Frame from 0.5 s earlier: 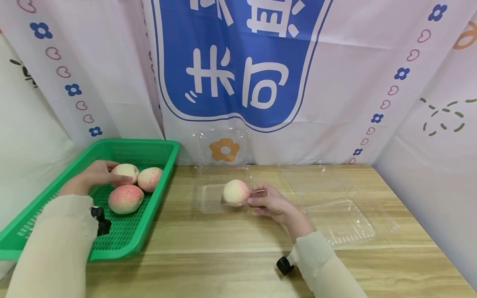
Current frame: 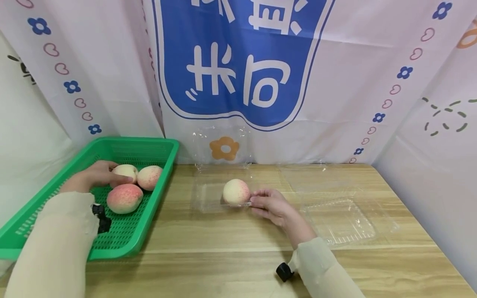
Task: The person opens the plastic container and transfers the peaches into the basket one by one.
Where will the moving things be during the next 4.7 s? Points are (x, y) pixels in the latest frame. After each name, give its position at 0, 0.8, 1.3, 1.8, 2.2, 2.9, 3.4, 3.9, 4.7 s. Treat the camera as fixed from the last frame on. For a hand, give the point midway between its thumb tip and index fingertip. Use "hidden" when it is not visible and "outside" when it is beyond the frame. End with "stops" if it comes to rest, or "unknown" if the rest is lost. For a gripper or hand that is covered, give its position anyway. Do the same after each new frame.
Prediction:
pale yellow and pink peach: (236, 192) (236, 192) (236, 192) (234, 191) (236, 192) (235, 188) (224, 177) (190, 167) (113, 170)
left hand: (120, 173) (178, 147) (229, 172) (233, 186) (234, 194) (233, 189) (221, 179) (189, 168) (112, 167)

